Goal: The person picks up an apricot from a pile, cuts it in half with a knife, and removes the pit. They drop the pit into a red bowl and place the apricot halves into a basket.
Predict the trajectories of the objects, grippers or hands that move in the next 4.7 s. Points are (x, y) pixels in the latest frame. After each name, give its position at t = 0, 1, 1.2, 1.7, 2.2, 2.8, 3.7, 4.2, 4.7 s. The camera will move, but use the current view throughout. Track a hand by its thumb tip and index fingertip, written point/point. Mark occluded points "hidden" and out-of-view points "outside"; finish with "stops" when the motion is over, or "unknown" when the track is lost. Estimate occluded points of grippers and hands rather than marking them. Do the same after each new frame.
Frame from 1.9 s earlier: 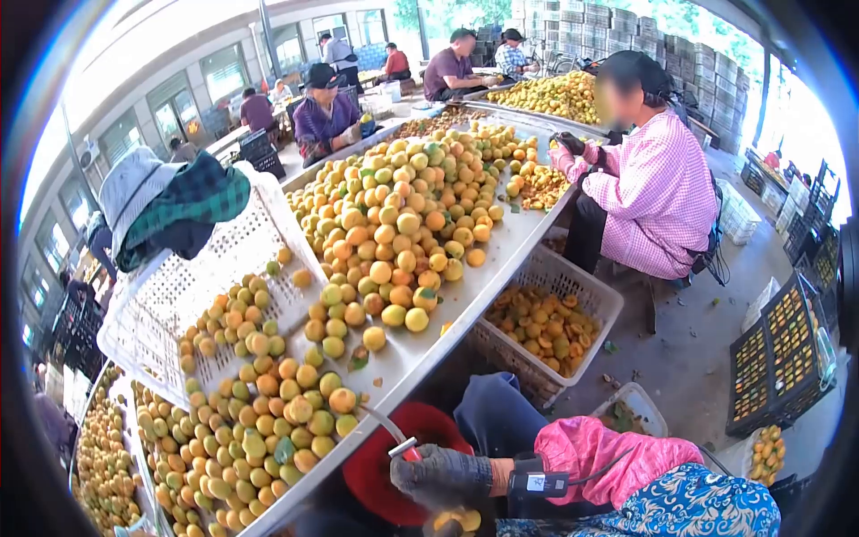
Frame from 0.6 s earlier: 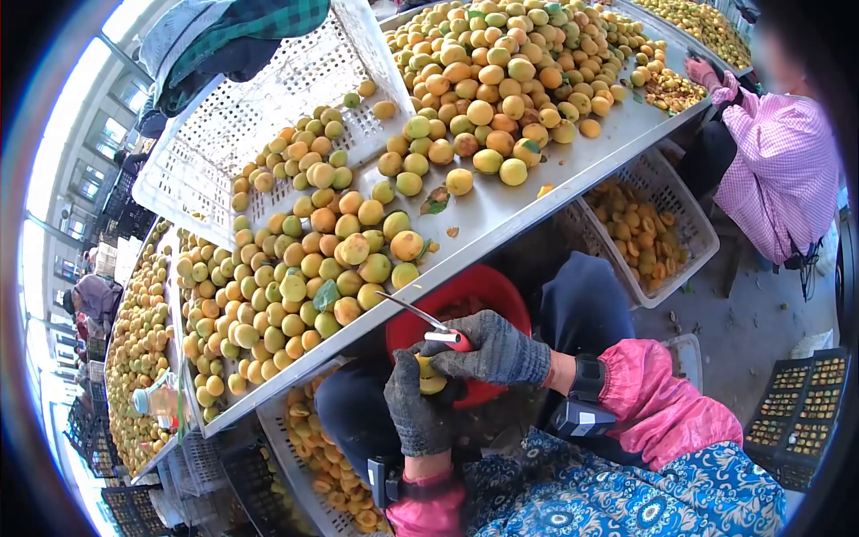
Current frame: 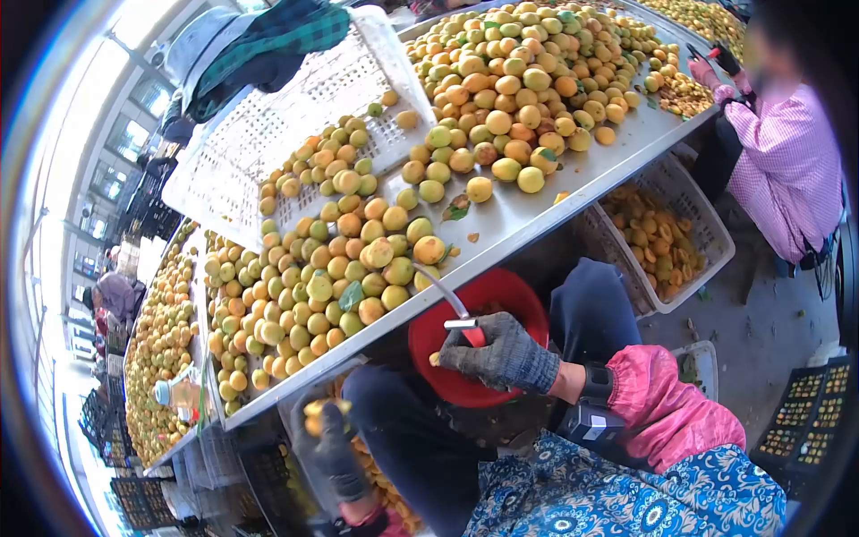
red-handled curved knife: (462, 318) (550, 231) (532, 240) (494, 338) (510, 365) (509, 360) (503, 365) (501, 368) (495, 338)
yellow-orange apricot: (479, 189) (482, 192) (470, 208) (459, 323) (480, 357) (482, 355) (483, 362) (484, 368) (472, 355)
left hand: (332, 403)/(322, 397) (491, 196)/(474, 184) (476, 213)/(473, 203) (445, 334)/(468, 307) (472, 375)/(467, 332) (492, 376)/(472, 333) (493, 361)/(485, 348) (497, 370)/(492, 354) (483, 368)/(467, 342)
right hand: (440, 361)/(452, 364) (527, 247)/(522, 258) (527, 255)/(516, 259) (496, 362)/(488, 347) (519, 389)/(505, 380) (511, 380)/(522, 365) (510, 379)/(491, 334) (505, 384)/(483, 349) (495, 344)/(490, 348)

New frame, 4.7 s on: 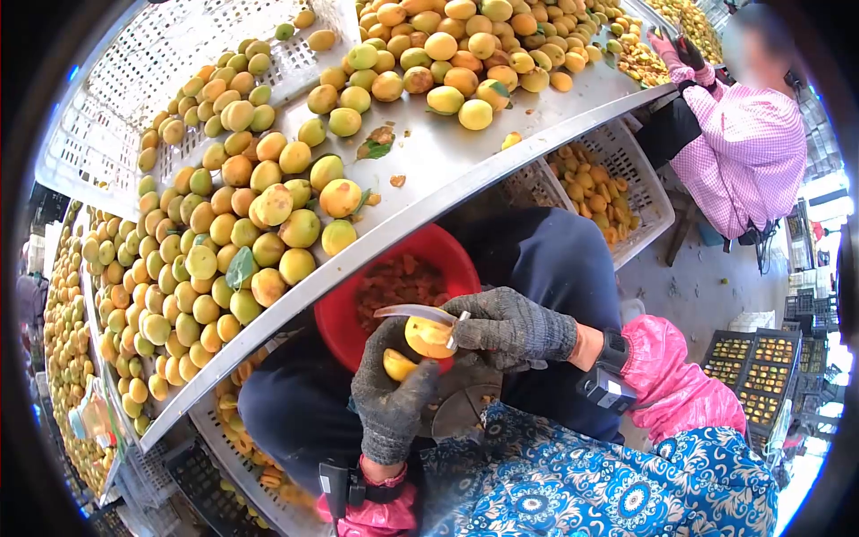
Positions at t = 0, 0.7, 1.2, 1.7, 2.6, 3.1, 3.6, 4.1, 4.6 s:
red-handled curved knife: (450, 322) (468, 343) (458, 326) (466, 300) (494, 339) (383, 439) (412, 300) (426, 278) (420, 313)
yellow-orange apricot: (419, 346) (443, 379) (424, 372) (418, 362) (447, 392) (301, 505) hidden hidden hidden
pale yellow-green apricot: (201, 262) (201, 262) (201, 262) (201, 262) (201, 262) (201, 262) (201, 262) (200, 268) (261, 308)
left hand: (434, 362)/(407, 327) (487, 390)/(451, 347) (459, 378)/(432, 339) (446, 362)/(404, 331) (490, 430)/(439, 349) (305, 522)/(287, 475) (183, 362)/(166, 349) (211, 276)/(197, 247) (247, 319)/(273, 291)
right hand: (454, 334)/(440, 334) (454, 380)/(457, 353) (439, 356)/(437, 349) (436, 326)/(434, 321) (461, 398)/(454, 348) (388, 473)/(366, 438) (404, 330)/(398, 318) (437, 316)/(426, 307) (428, 348)/(412, 334)

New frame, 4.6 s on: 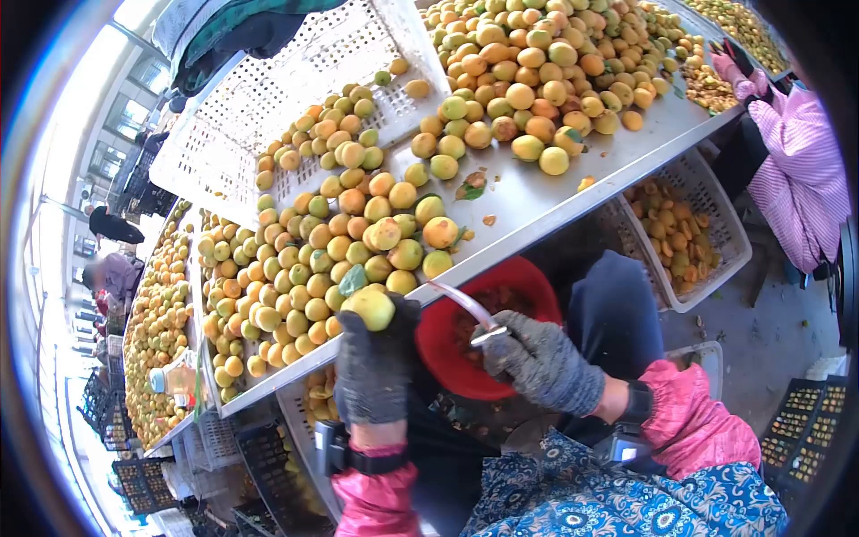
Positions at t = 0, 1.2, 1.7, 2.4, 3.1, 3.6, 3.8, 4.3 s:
red-handled curved knife: (486, 325) (540, 362) (533, 370) (522, 375) (516, 366) (517, 390) (512, 405) (502, 368)
pale yellow-green apricot: (368, 310) (498, 358) (488, 374) (481, 365) (474, 358) (501, 398) (499, 398) (489, 370)
left hand: (356, 315)/(379, 299) (501, 372)/(499, 330) (505, 392)/(494, 358) (496, 377)/(487, 354) (499, 367)/(472, 345) (470, 376)/(504, 372) (483, 374)/(505, 381) (460, 355)/(486, 352)
right hand: (488, 351)/(479, 340) (539, 384)/(530, 362) (537, 392)/(537, 373) (521, 394)/(525, 372) (515, 390)/(525, 370) (512, 426)/(490, 373) (511, 423)/(497, 376) (487, 389)/(487, 354)

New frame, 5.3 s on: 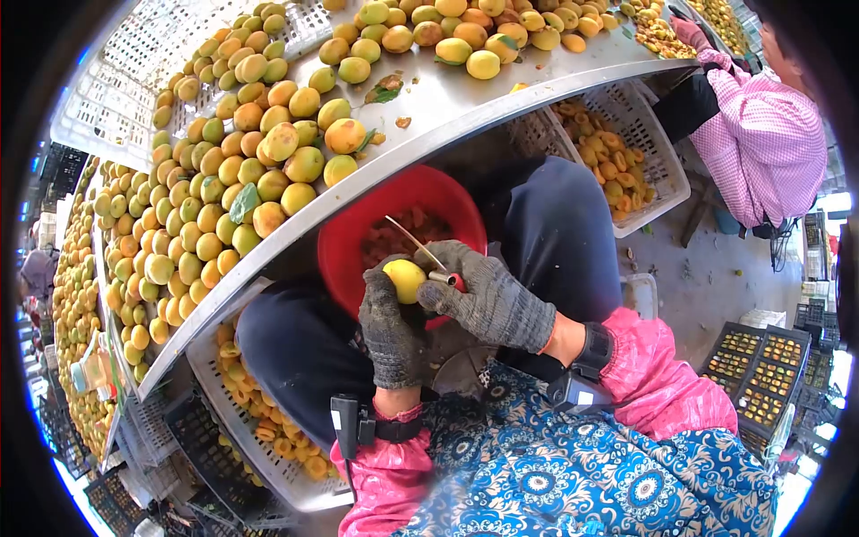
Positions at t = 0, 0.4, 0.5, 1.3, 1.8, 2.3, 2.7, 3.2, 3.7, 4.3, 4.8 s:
red-handled curved knife: (440, 270) (470, 256) (467, 258) (434, 282) (434, 272) (418, 270) (412, 270) (464, 299) (476, 308) (476, 317) (464, 327)
pale yellow-green apricot: (403, 281) (408, 291) (410, 305) (202, 480) hidden hidden hidden hidden hidden hidden hidden
pale yellow apricot: hidden hidden hidden hidden (132, 288) (154, 260) (347, 262) (419, 286) (433, 323) (418, 326) (401, 331)
left hand: (363, 274)/(401, 260) (390, 288)/(410, 268) (400, 302)/(417, 280) (200, 481)/(209, 465) (135, 281)/(147, 294) (137, 258)/(165, 246) (328, 285)/(346, 230) (419, 318)/(413, 245) (462, 354)/(428, 289) (441, 362)/(420, 296) (424, 362)/(408, 306)
right hand: (422, 291)/(422, 265) (457, 280)/(449, 285) (456, 276)/(444, 285) (424, 295)/(422, 300) (428, 276)/(425, 286) (418, 274)/(414, 287) (407, 293)/(396, 279) (455, 319)/(428, 308) (502, 333)/(476, 323) (480, 340)/(476, 312) (471, 346)/(467, 324)

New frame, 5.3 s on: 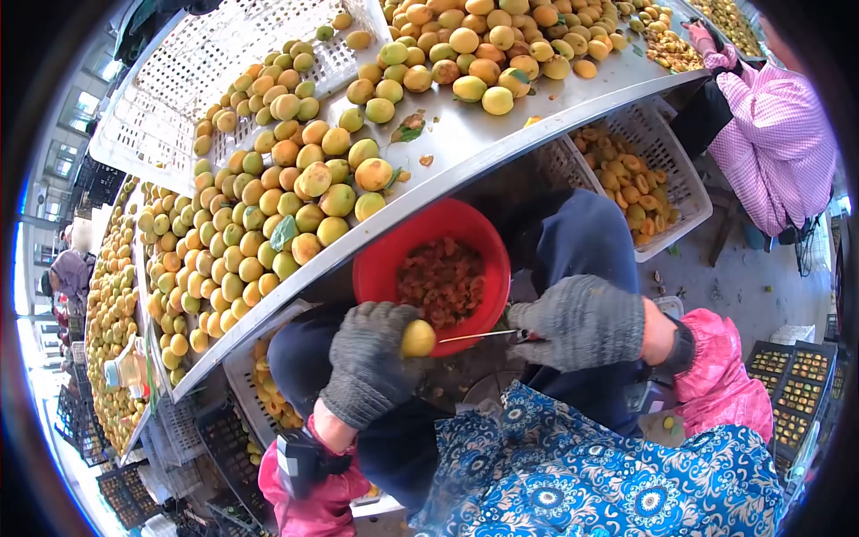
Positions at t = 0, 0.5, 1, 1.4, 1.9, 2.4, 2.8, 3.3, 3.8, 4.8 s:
red-handled curved knife: (513, 333) (501, 320) (473, 344) (446, 320) (439, 306) (453, 279) (451, 321) (440, 318) (457, 319) (482, 298)
pale yellow apricot: (415, 338) (466, 349) (452, 342) (436, 317) (422, 311) (413, 309) (421, 314) (416, 312) (429, 311) (440, 359)
left hand: (430, 366)/(419, 315) (473, 376)/(456, 300) (421, 314)/(456, 327) (397, 306)/(435, 307) (384, 307)/(414, 314) (377, 303)/(414, 289) (373, 310)/(417, 295) (381, 306)/(421, 301) (406, 296)/(433, 304) (463, 369)/(436, 338)
right hand: (520, 353)/(529, 330) (484, 366)/(456, 318) (463, 367)/(448, 311) (429, 332)/(435, 301) (413, 324)/(421, 296) (439, 295)/(449, 286) (438, 337)/(442, 324) (428, 336)/(424, 319) (439, 328)/(438, 329) (477, 303)/(472, 322)

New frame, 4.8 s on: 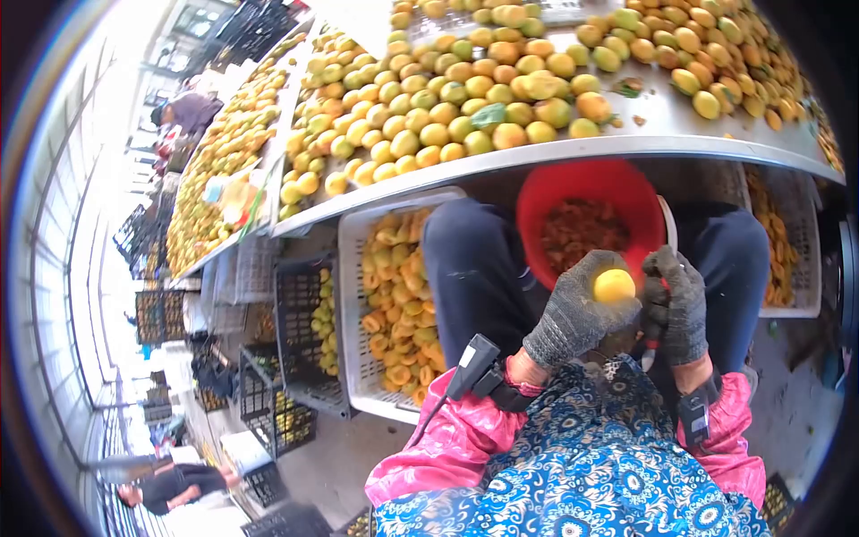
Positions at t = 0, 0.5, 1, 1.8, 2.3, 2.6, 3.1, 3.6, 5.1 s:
red-handled curved knife: (670, 251) (651, 250) (615, 265) (641, 223) (682, 245) (671, 265) (659, 280) (645, 297) (684, 278)
pale yellow apricot: (613, 287) (275, 306) hidden hidden hidden hidden hidden hidden hidden
golden yellow apricot: (337, 183) (337, 183) (337, 183) (482, 180) (640, 237) (619, 242) (634, 252) (612, 277) (644, 285)
left hand: (630, 306)/(618, 267) (285, 304)/(264, 298) (325, 180)/(311, 179) (493, 206)/(481, 150) (647, 259)/(636, 220) (618, 237)/(626, 229) (646, 258)/(638, 236) (624, 299)/(627, 251) (650, 306)/(650, 269)
right hand: (665, 254)/(651, 269) (644, 247)/(632, 270) (606, 278)/(602, 275) (617, 236)/(614, 230) (653, 261)/(651, 233) (653, 276)/(654, 248) (647, 289)/(640, 251) (637, 317)/(646, 302) (657, 312)/(656, 250)

